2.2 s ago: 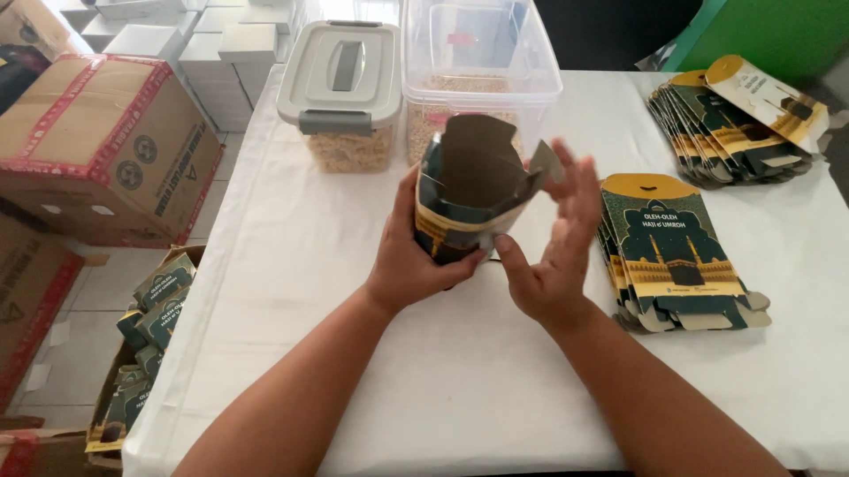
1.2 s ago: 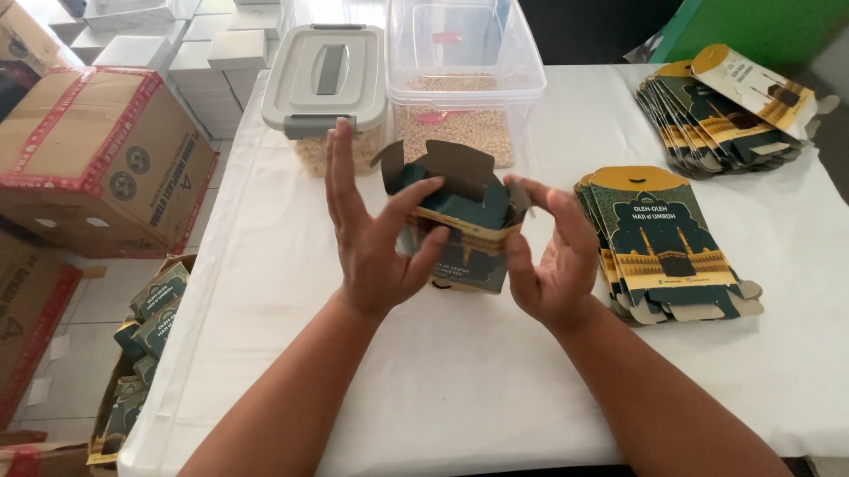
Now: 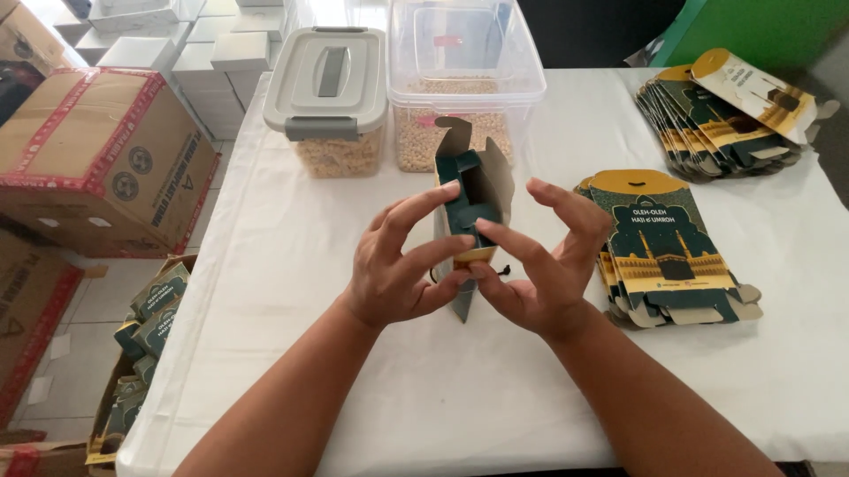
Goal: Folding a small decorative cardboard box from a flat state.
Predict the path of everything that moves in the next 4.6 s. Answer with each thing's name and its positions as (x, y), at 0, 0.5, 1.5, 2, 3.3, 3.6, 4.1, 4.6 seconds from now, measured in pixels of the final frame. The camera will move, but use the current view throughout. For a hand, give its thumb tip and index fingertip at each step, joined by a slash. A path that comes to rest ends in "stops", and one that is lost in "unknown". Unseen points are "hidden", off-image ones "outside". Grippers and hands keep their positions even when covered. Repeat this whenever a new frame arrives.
left hand: (470, 274)/(474, 240) (457, 276)/(426, 181) (480, 281)/(484, 243) (460, 260)/(469, 248) (463, 231)/(469, 211) (471, 246)/(465, 209) (456, 241)/(459, 207) (441, 234)/(457, 216)
right hand: (473, 265)/(483, 227) (460, 290)/(490, 234) (477, 263)/(491, 239) (483, 250)/(480, 244) (460, 231)/(473, 218) (478, 221)/(490, 230) (502, 217)/(480, 211) (490, 226)/(478, 197)

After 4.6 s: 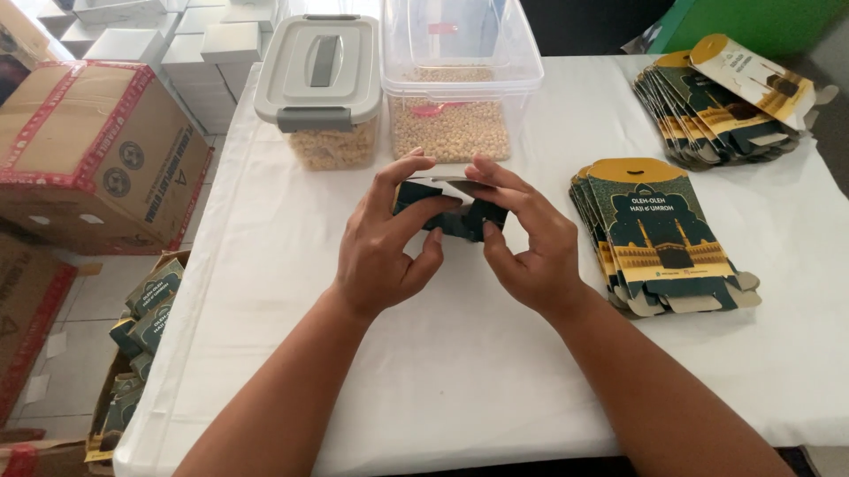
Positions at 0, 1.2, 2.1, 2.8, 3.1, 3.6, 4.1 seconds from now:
green and gold cardboard gift box with cord handle: (454, 208) (451, 188) (447, 190) (476, 219) (476, 220) (472, 217) (467, 192)
left hand: (436, 227)/(453, 208) (433, 209)/(411, 180) (440, 238)/(404, 190) (484, 277)/(475, 235) (480, 275)/(466, 232) (486, 275)/(463, 226) (476, 259)/(409, 152)
right hand: (486, 218)/(473, 188) (483, 210)/(492, 180) (454, 264)/(483, 206) (485, 240)/(520, 170) (472, 236)/(505, 166) (482, 230)/(504, 168) (486, 218)/(520, 163)

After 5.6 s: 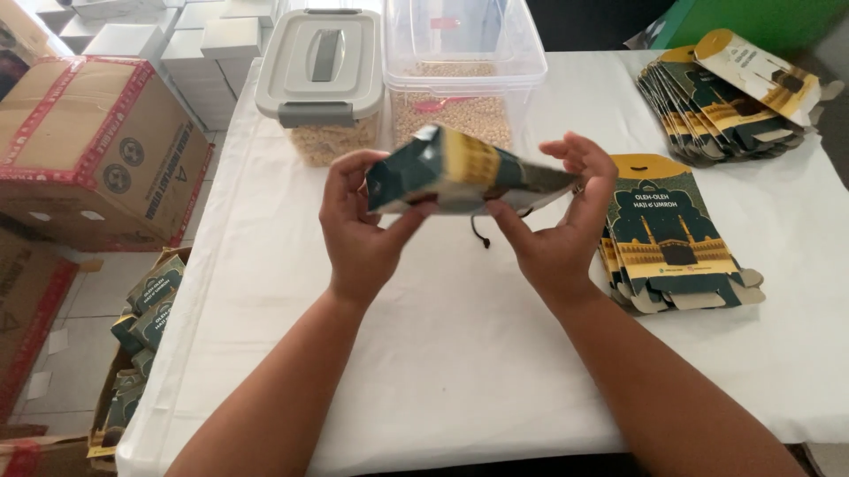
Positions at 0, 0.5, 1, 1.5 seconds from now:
green and gold cardboard gift box with cord handle: (464, 172) (462, 151) (440, 192) (450, 201)
left hand: (436, 206)/(378, 156) (433, 189)/(344, 123) (491, 258)/(397, 132) (458, 223)/(426, 146)
right hand: (484, 204)/(573, 137) (511, 180)/(544, 142) (498, 206)/(478, 160) (532, 197)/(524, 189)

